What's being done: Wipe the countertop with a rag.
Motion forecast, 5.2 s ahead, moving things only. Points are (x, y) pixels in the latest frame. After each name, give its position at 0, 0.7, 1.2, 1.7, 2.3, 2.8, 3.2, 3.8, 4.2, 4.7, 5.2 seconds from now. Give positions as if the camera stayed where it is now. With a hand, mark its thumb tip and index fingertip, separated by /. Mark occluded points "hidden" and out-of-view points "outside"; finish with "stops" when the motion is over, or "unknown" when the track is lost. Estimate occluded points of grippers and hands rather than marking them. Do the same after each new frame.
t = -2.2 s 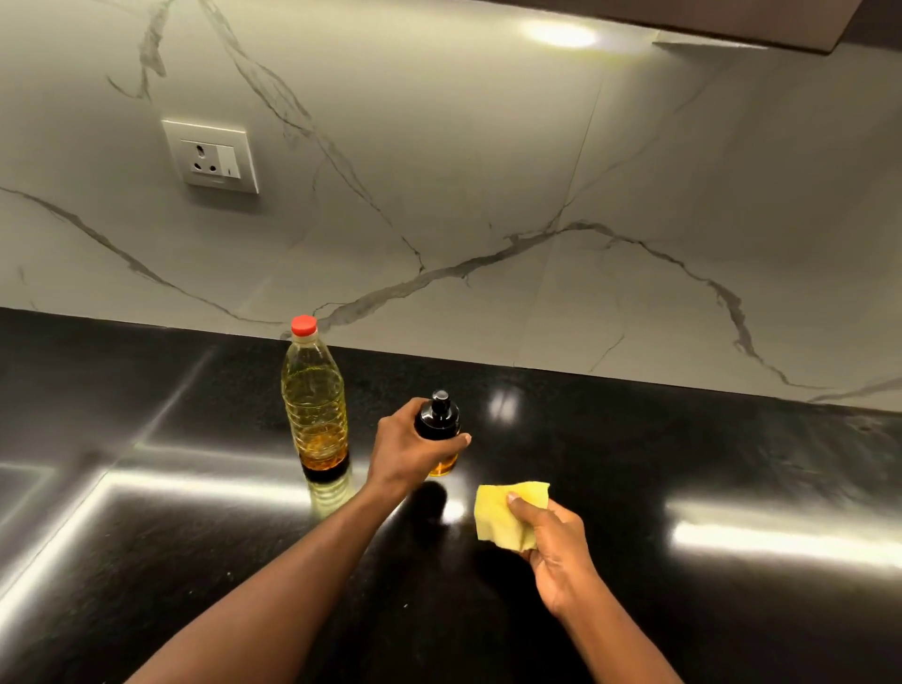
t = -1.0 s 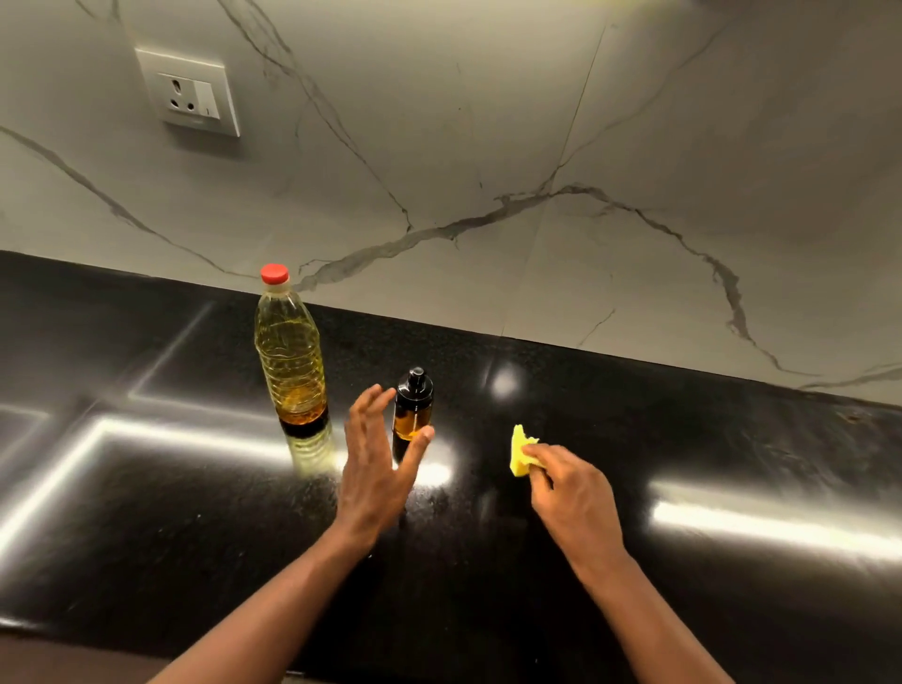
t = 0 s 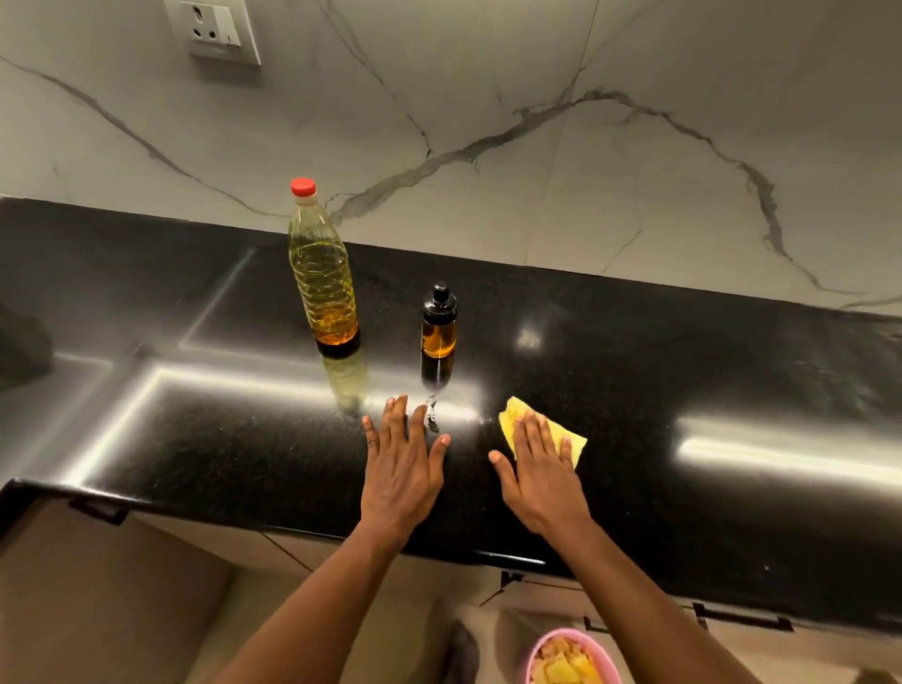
yellow rag: (540, 432) (552, 436) (576, 479) (497, 445) (496, 394) (529, 443) (478, 495) (461, 412) (484, 497) (414, 440) (467, 420)
left hand: (442, 438)/(421, 408) (435, 441)/(412, 412) (427, 440)/(393, 414) (420, 438)/(394, 414) (411, 437)/(391, 414) (409, 435)/(390, 415) (404, 433)/(388, 414) (338, 429)/(314, 411) (335, 430)/(311, 414) stops
right hand: (499, 452)/(523, 416) (508, 451)/(536, 415) (550, 523)/(555, 463) (471, 483)/(470, 432) (466, 420)/(469, 384) (506, 476)/(504, 429) (459, 541)/(448, 486) (422, 441)/(437, 400) (465, 556)/(460, 484) (380, 489)/(389, 432) (432, 455)/(448, 405)

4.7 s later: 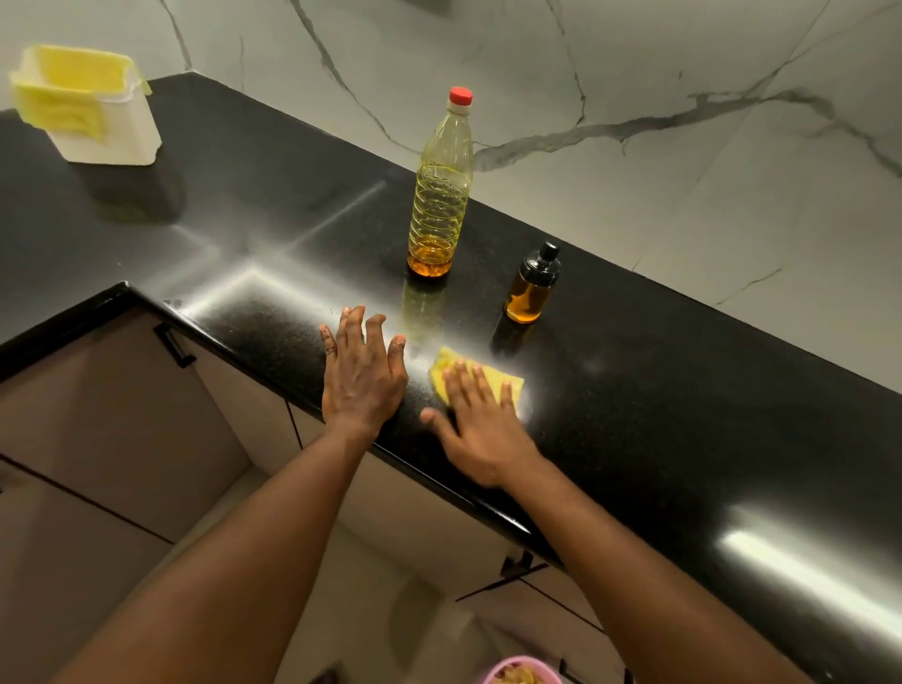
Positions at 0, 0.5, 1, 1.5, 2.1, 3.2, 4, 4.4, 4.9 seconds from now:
yellow rag: (475, 381) (533, 383) (529, 444) (460, 403) (510, 387) (511, 466) (561, 487) (548, 378) (545, 432)
right hand: (428, 411)/(452, 367) (487, 402)/(516, 365) (500, 485)/(510, 424) (425, 441)/(435, 387) (463, 415)/(485, 373) (480, 513)/(483, 450) (523, 535)/(535, 468) (498, 388)/(526, 360) (503, 452)/(524, 413)

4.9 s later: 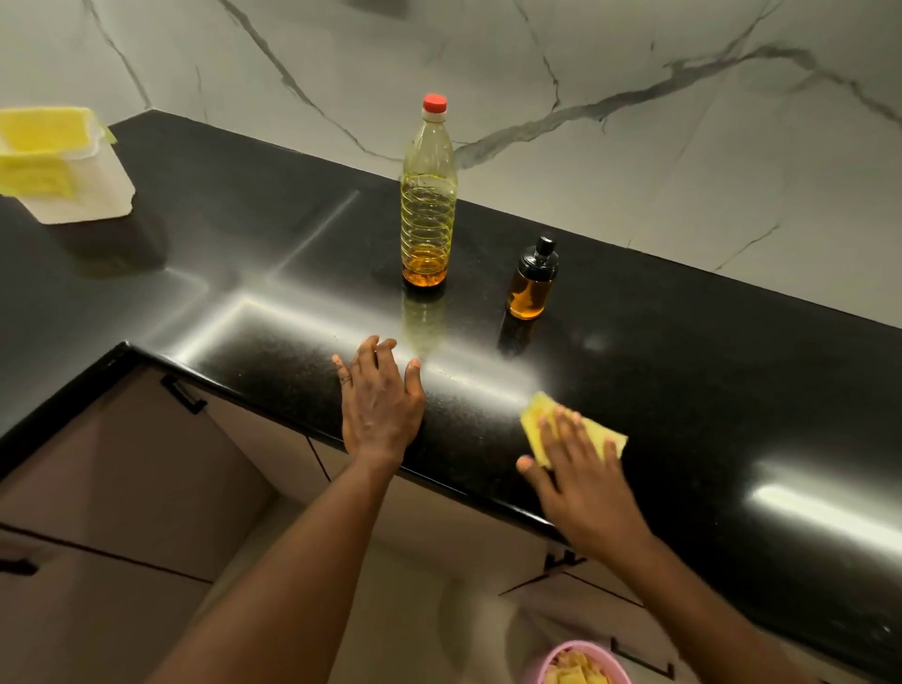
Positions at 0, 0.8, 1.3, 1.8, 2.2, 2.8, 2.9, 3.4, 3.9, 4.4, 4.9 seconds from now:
yellow rag: (569, 430) (493, 402) (391, 386) (462, 348) (377, 419) (359, 364) (358, 397) (377, 320) (381, 356) (302, 359) (351, 290)
left hand: (415, 363)/(392, 346) (295, 330)/(283, 312) (312, 331)/(297, 313) (311, 330)/(297, 316) (308, 330)/(297, 317) (306, 330)/(294, 316) (307, 331)/(294, 317) (254, 297)/(239, 287) stops
right hand: (532, 459)/(544, 413) (440, 424)/(480, 382) (336, 420)/(373, 370) (406, 357)/(450, 331) (325, 458)/(363, 401) (309, 394)/(343, 351) (310, 438)/(339, 384) (322, 334)/(361, 308) (335, 376)/(370, 344) (260, 396)/(281, 351) (304, 304)/(335, 282)

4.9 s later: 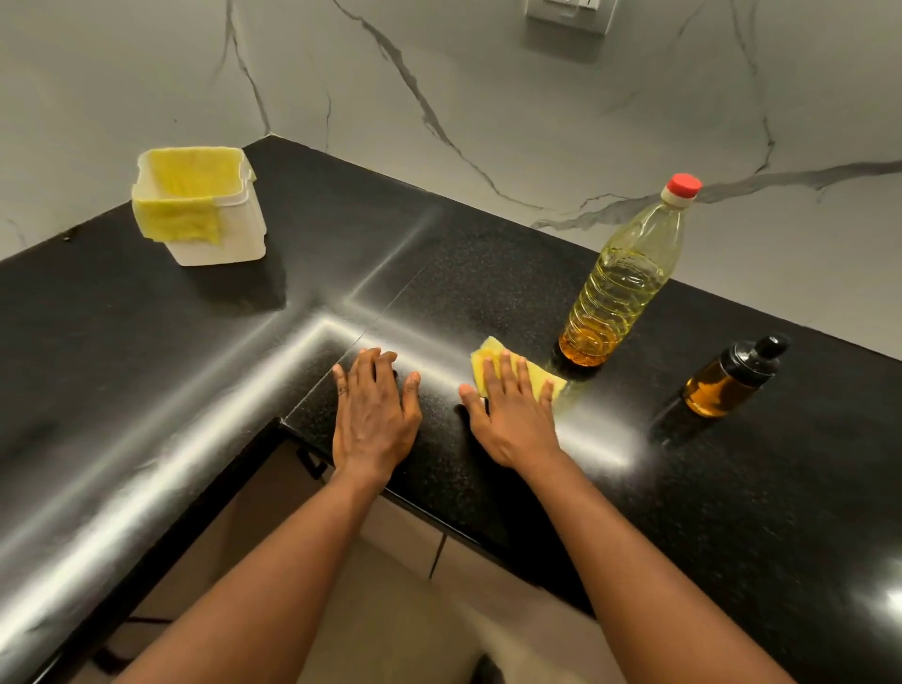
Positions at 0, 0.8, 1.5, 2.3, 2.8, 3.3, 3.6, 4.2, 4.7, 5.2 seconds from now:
yellow rag: (514, 371) (490, 371) (473, 390) (487, 346) (409, 424) (450, 316) (400, 403) (430, 348) (539, 470) (464, 492)
left hand: (410, 375)/(392, 362) (324, 351)/(312, 332) (318, 346)/(310, 329) (319, 345)/(309, 328) (320, 347)/(311, 333) (318, 347)/(315, 335) (317, 347)/(313, 335) (316, 349)/(314, 338) (318, 349)/(311, 338) (386, 389)/(372, 369)
right hand: (466, 387)/(490, 357) (445, 395)/(465, 359) (423, 422)/(449, 374) (454, 366)/(468, 332) (381, 475)/(384, 418) (407, 335)/(429, 307) (374, 447)/(372, 397) (386, 374)/(400, 340) (499, 516)/(506, 453) (417, 555)/(430, 480)

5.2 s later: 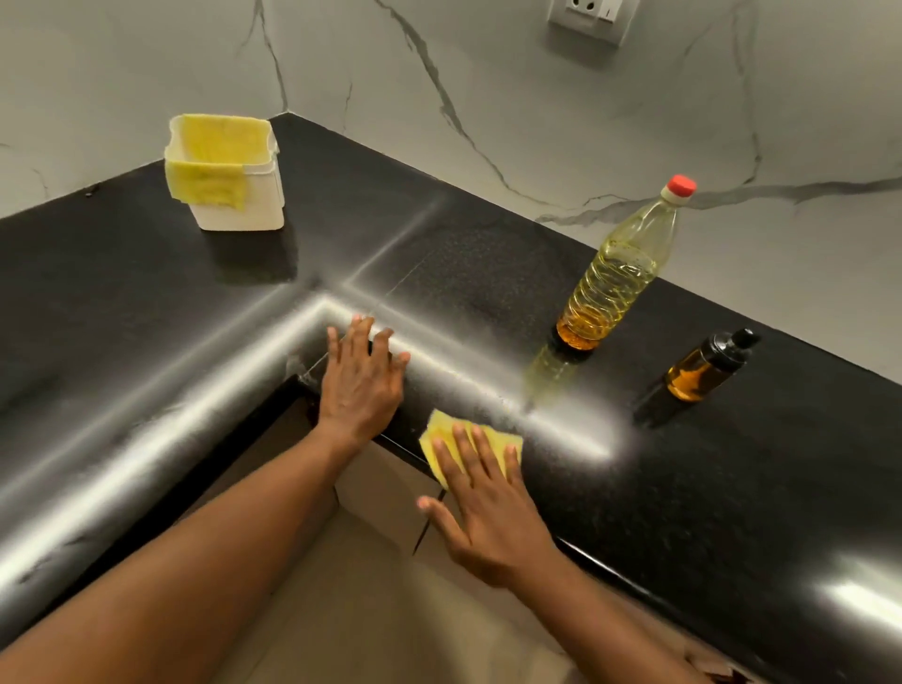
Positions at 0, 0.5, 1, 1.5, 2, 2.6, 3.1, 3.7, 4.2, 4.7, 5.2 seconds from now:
yellow rag: (469, 447) (642, 454) (831, 646) outside (877, 571) outside outside (887, 671) outside outside outside
left hand: (399, 355)/(386, 336) (536, 435)/(519, 405) (691, 526)/(664, 484) (777, 567)/(736, 520) (820, 595)/(796, 555) (818, 600)/(802, 559) (818, 593)/(801, 561) (816, 594)/(801, 564) outside outside outside
right hand: (425, 499)/(438, 436) (584, 467)/(607, 430) outside/(779, 604) outside/(825, 661) (831, 586)/(824, 536) (878, 578)/(872, 537) outside outside/(832, 628) outside outside outside

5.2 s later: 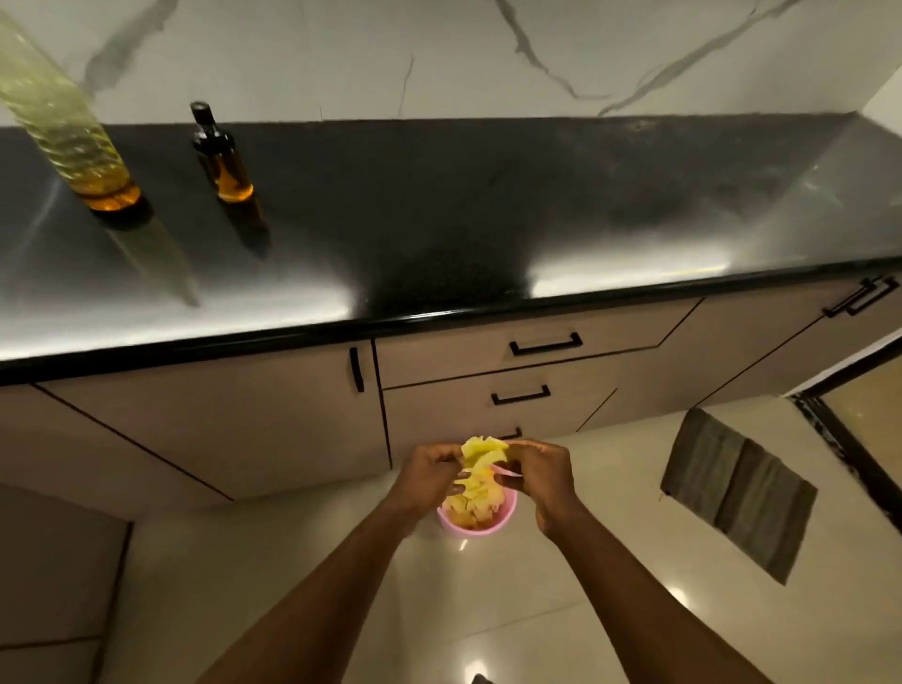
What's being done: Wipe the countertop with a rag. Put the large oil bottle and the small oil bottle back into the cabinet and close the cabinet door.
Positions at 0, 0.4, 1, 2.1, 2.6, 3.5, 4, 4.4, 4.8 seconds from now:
yellow rag: (483, 460) (477, 480) (475, 490) hidden hidden hidden hidden hidden hidden
left hand: (463, 462)/(477, 459) (469, 461)/(469, 466) (453, 456)/(453, 459) unknown
right hand: (503, 451)/(498, 451) (482, 486)/(486, 472) (491, 466)/(495, 451) unknown

